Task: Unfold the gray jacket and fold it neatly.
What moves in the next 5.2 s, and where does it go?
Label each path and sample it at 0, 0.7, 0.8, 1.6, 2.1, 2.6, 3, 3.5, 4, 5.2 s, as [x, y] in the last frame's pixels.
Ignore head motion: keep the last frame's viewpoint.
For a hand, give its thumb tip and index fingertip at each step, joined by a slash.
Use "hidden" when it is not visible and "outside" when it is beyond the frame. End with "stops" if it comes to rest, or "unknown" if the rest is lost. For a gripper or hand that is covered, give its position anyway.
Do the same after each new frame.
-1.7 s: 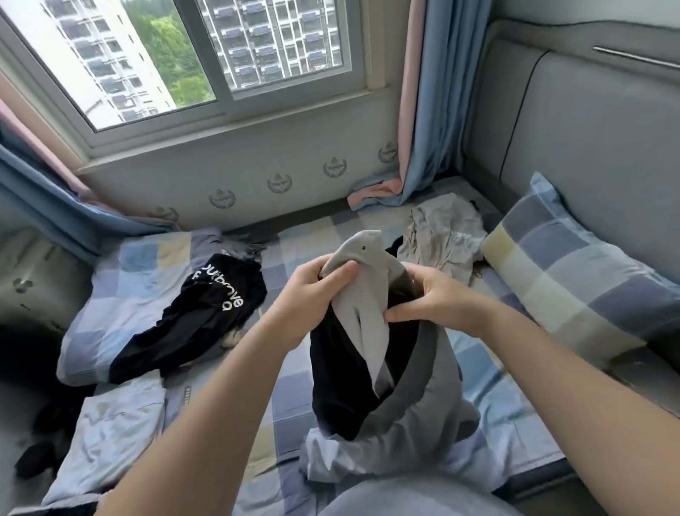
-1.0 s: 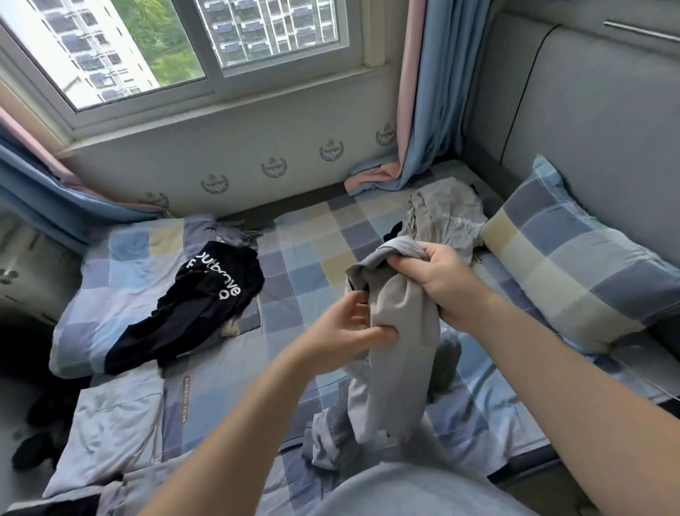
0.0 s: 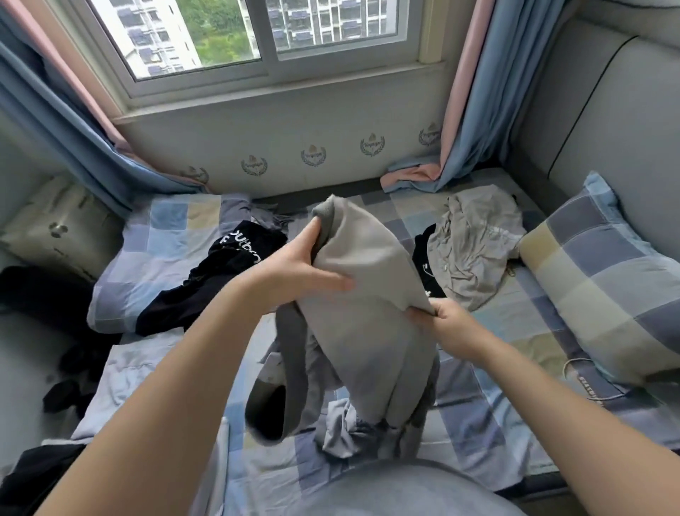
gray jacket: [361, 330] [372, 344] [386, 352] [324, 319] [315, 345] [409, 339] [357, 344] [347, 356] [376, 353] [389, 368]
left hand: [353, 285]/[347, 226] [300, 255]/[288, 251] [346, 289]/[345, 285] [310, 200]/[322, 226] [267, 215]/[257, 246] [408, 300]/[405, 305] [322, 241]/[336, 248] [326, 265]/[312, 270] [331, 273]/[340, 289] [357, 314]/[353, 313]
right hand: [402, 311]/[404, 327] [411, 258]/[404, 286] [406, 258]/[397, 285] [410, 251]/[417, 253] [382, 282]/[397, 301] [371, 219]/[366, 240] [371, 325]/[382, 277] [369, 276]/[385, 296] [375, 294]/[387, 270] [359, 249]/[361, 261]

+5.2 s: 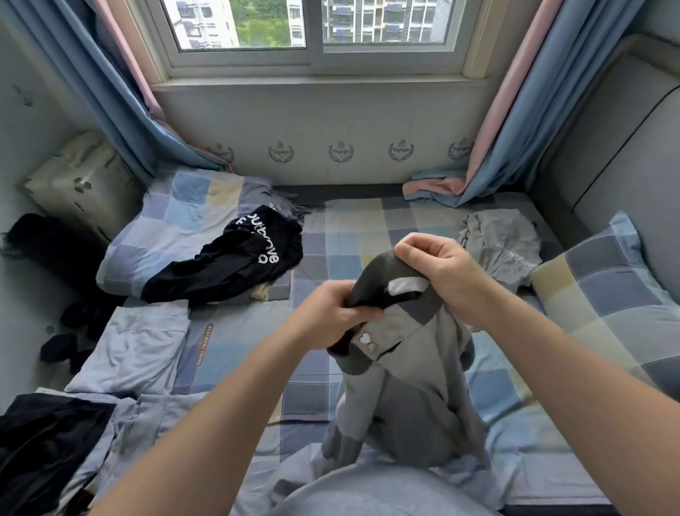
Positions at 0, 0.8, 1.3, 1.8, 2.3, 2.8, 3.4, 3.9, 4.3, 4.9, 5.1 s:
gray jacket: [404, 372] [306, 335] [238, 335] [258, 416] outside outside outside outside outside [323, 348] [325, 359]
left hand: [377, 314]/[374, 312] [306, 220]/[299, 232] [211, 204]/[200, 218] [238, 287]/[229, 282] [206, 409]/[226, 436] outside outside outside [65, 482]/[100, 478] [282, 252]/[285, 256] [303, 280]/[297, 275]
right hand: [392, 250]/[393, 262] [365, 239]/[367, 236] [330, 272]/[324, 268] [295, 258]/[305, 279] [487, 408]/[486, 411] outside outside outside outside [390, 265]/[392, 271] [358, 300]/[375, 288]

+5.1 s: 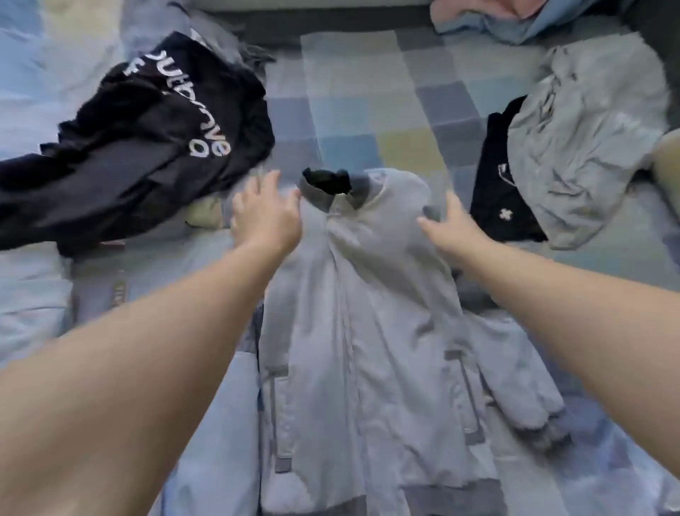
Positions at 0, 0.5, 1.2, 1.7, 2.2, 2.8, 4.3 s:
gray jacket: [361, 346] [357, 334] [394, 325] [443, 289] [451, 284] [474, 278] [484, 270]
left hand: [294, 184]/[277, 174] [378, 413]/[371, 382] [483, 361]/[473, 326] [537, 304]/[525, 265] [526, 291]/[530, 277] [563, 281]/[538, 284] [567, 280]/[541, 249]
right hand: [419, 219]/[445, 191] [477, 397]/[496, 362] [546, 339]/[545, 339] [661, 283]/[665, 267] [651, 273]/[673, 264] outside [607, 251]/[605, 251]

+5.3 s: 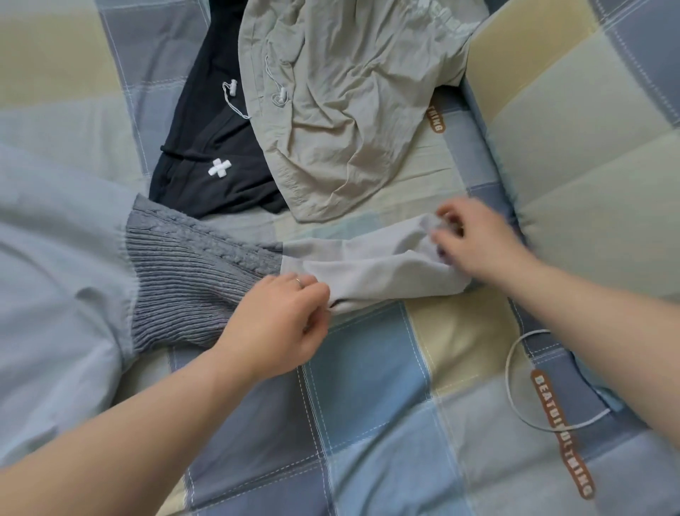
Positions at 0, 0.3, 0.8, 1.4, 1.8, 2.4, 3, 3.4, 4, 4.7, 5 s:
gray jacket: [80, 309] [86, 286] [97, 213] [111, 279] [120, 279] [17, 293] outside outside outside outside outside
left hand: [323, 316]/[313, 316] [325, 261]/[322, 226] [307, 147]/[308, 149] [344, 247]/[328, 202] [344, 247]/[330, 207] [329, 245]/[335, 217] outside outside outside outside outside
right hand: [428, 231]/[434, 217] [425, 251]/[425, 240] [461, 172]/[458, 183] [416, 195]/[436, 200] [463, 187]/[469, 167] [377, 257]/[389, 218] outside/[99, 502] outside outside outside outside

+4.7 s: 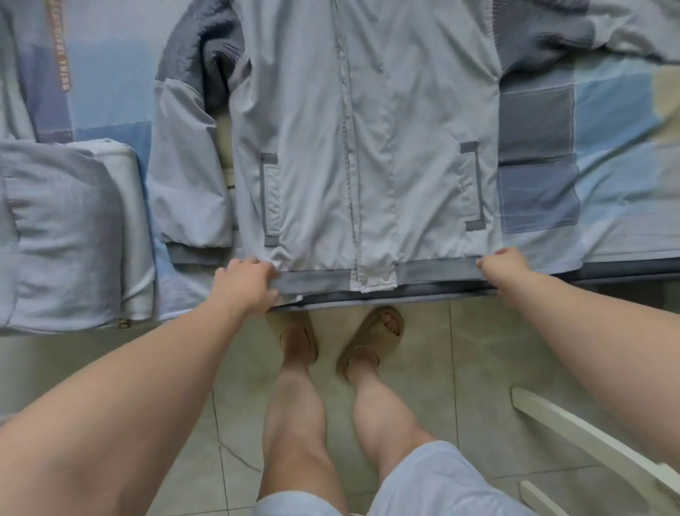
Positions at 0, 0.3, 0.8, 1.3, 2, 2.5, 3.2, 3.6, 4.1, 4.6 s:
gray jacket: [361, 122] [356, 114] [321, 97] [227, 42] outside outside [326, 86] [350, 79] [398, 62] [398, 57]
left hand: [276, 287]/[273, 271] [205, 168]/[157, 137] [138, 94]/[152, 108] outside outside outside [228, 17]/outside [454, 27]/outside [497, 33]/[484, 4] [496, 30]/outside
right hand: [483, 263]/[487, 259] [377, 202]/[385, 195] [247, 115]/[260, 109] [130, 83]/[120, 29] outside outside [360, 4]/outside outside outside outside

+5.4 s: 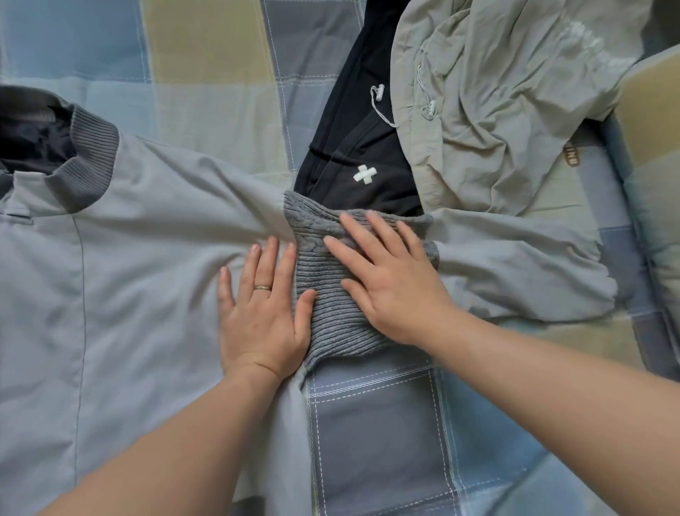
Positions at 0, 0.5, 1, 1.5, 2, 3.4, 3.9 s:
gray jacket: [127, 340] [230, 300] [260, 288] outside outside outside outside
left hand: [306, 290]/[287, 247] [381, 301]/[367, 252] [470, 307]/[465, 264] [420, 196]/[518, 306] outside outside outside
right hand: [347, 278]/[333, 239] [575, 296]/[610, 291] [595, 262]/[604, 263] [515, 438]/[420, 291] outside outside outside

